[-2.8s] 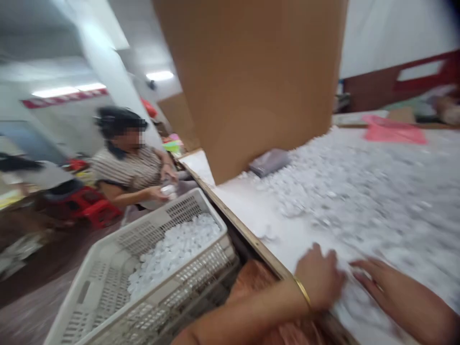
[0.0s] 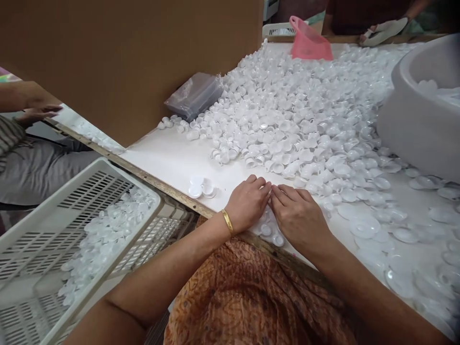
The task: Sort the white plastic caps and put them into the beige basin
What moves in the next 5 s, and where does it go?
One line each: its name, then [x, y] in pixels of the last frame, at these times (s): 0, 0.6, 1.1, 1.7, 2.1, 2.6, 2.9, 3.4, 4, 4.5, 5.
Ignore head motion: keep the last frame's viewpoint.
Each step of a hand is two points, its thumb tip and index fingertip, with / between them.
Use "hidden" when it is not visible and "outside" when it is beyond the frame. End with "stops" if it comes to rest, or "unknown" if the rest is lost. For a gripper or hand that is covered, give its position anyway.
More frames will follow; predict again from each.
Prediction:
white plastic cap: hidden hidden [239, 180] [260, 177] [263, 174] [220, 181] stops
left hand: [272, 194]/[272, 191] [207, 195]/[207, 194] [238, 181]/[239, 184] [262, 182]/[268, 180] [266, 180]/[271, 178] [216, 184]/[214, 179] [246, 187]/[252, 180] [245, 192]/[246, 185] [278, 207]/[275, 198] [333, 249]/[333, 245] [341, 246]/[351, 231]
right hand: [275, 205]/[269, 197] [248, 200]/[244, 190] [244, 196]/[241, 181] [263, 190]/[253, 183] [269, 188]/[259, 181] [296, 174]/[287, 160] [312, 174]/[300, 164] [330, 174]/[315, 165] [342, 262]/[332, 252] [356, 262]/[355, 242] [367, 231]/[366, 233]

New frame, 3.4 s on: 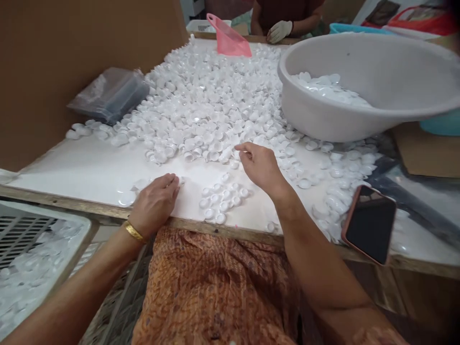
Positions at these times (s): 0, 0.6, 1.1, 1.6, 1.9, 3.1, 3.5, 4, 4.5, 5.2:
white plastic cap: hidden hidden hidden [270, 198] [206, 180] [194, 181] stops
left hand: [181, 189]/[184, 182] [207, 193]/[207, 186] [256, 213]/[259, 211] [254, 208]/[261, 195] [208, 180]/[210, 181] [191, 191]/[197, 182] [193, 188]/[198, 181] [189, 184]/[196, 178] [192, 185]/[199, 179] [193, 189]/[200, 182]
right hand: [243, 154]/[234, 149] [267, 222]/[261, 217] [277, 218]/[275, 203] [270, 191]/[272, 193] [220, 176]/[217, 172] [195, 185]/[200, 181] [198, 186]/[201, 177] [201, 182]/[195, 178] [202, 182]/[195, 166] [203, 184]/[197, 182]

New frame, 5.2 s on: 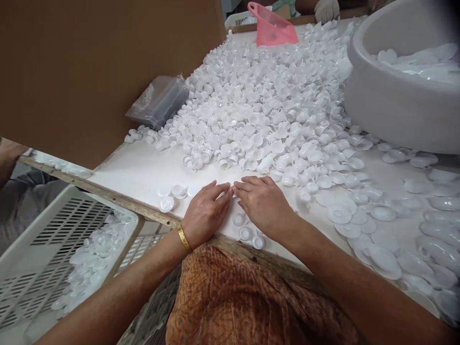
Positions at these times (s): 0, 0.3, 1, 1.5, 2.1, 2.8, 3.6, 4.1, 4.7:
white plastic cap: [233, 191] [232, 190] [242, 191] [250, 178] [265, 164] [269, 170] hidden hidden hidden
left hand: [230, 201]/[237, 192] [229, 203]/[237, 192] [236, 189]/[239, 188] [247, 185]/[249, 174] [255, 176]/[261, 162] [258, 185]/[268, 173] [209, 195]/[211, 180] [230, 196]/[235, 188] [205, 199]/[211, 191]
right hand: [241, 196]/[233, 192] [245, 200]/[232, 192] [243, 197]/[239, 181] [253, 187]/[253, 161] [264, 162]/[261, 172] [273, 173]/[273, 177] [345, 228]/[341, 220] [304, 205]/[297, 203] [257, 190]/[247, 184]

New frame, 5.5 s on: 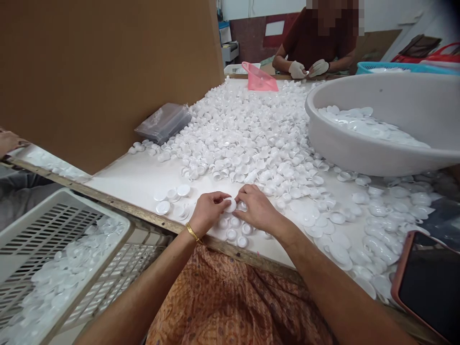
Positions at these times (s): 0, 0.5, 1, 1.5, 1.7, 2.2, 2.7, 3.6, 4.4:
white plastic cap: [230, 204] [230, 203] [230, 206] [230, 202] [230, 206] hidden hidden [189, 191] [189, 191]
left hand: [232, 202]/[232, 200] [231, 200]/[231, 200] [224, 199]/[222, 194] [222, 212]/[229, 206] [223, 213]/[228, 207] [224, 210]/[229, 204] [199, 203]/[203, 199] [317, 226]/[313, 223] [217, 193]/[218, 194]
right hand: [235, 211]/[235, 205] [229, 207]/[234, 202] [231, 208]/[230, 207] [230, 207]/[228, 208] [231, 208]/[226, 207] [230, 211]/[220, 206] [273, 167]/[264, 162] [328, 196]/[319, 191] [230, 200]/[232, 196]

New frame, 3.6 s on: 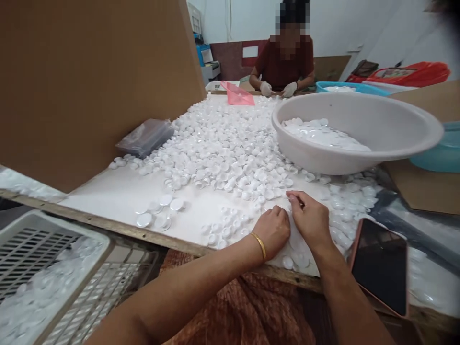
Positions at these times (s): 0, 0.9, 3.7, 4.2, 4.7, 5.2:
white plastic cap: hidden [195, 201] hidden [199, 204] [177, 206] [177, 206]
left hand: [287, 223]/[285, 221] [197, 201]/[199, 202] [207, 223]/[203, 221] [200, 215]/[198, 212] [234, 220]/[239, 214] [280, 216]/[277, 219]
right hand: [293, 196]/[287, 192] [211, 207]/[212, 203] unknown

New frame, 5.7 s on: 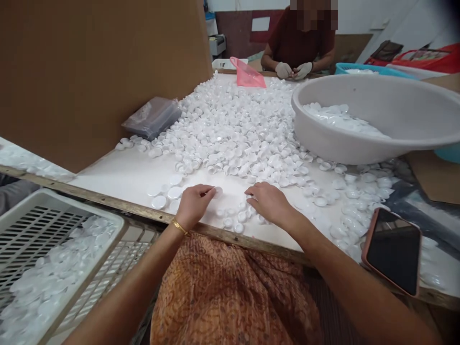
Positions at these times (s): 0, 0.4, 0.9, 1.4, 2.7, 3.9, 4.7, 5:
white plastic cap: [218, 193] [211, 185] [218, 185] [218, 185] hidden hidden hidden hidden
white plastic cap: hidden hidden hidden hidden hidden [208, 198] [221, 191] [221, 192]
left hand: [215, 188]/[216, 190] [205, 183]/[209, 182] [215, 191]/[219, 187] [216, 192]/[220, 189] [223, 195]/[225, 187] [206, 197]/[208, 191] [219, 191]/[221, 191] [219, 191]/[220, 187]
right hand: [250, 197]/[246, 194] [218, 189]/[217, 184] [219, 189]/[218, 170] [220, 191]/[216, 176] [319, 200]/[311, 190] [215, 200]/[216, 195] [224, 198]/[219, 183] [226, 190]/[222, 187]

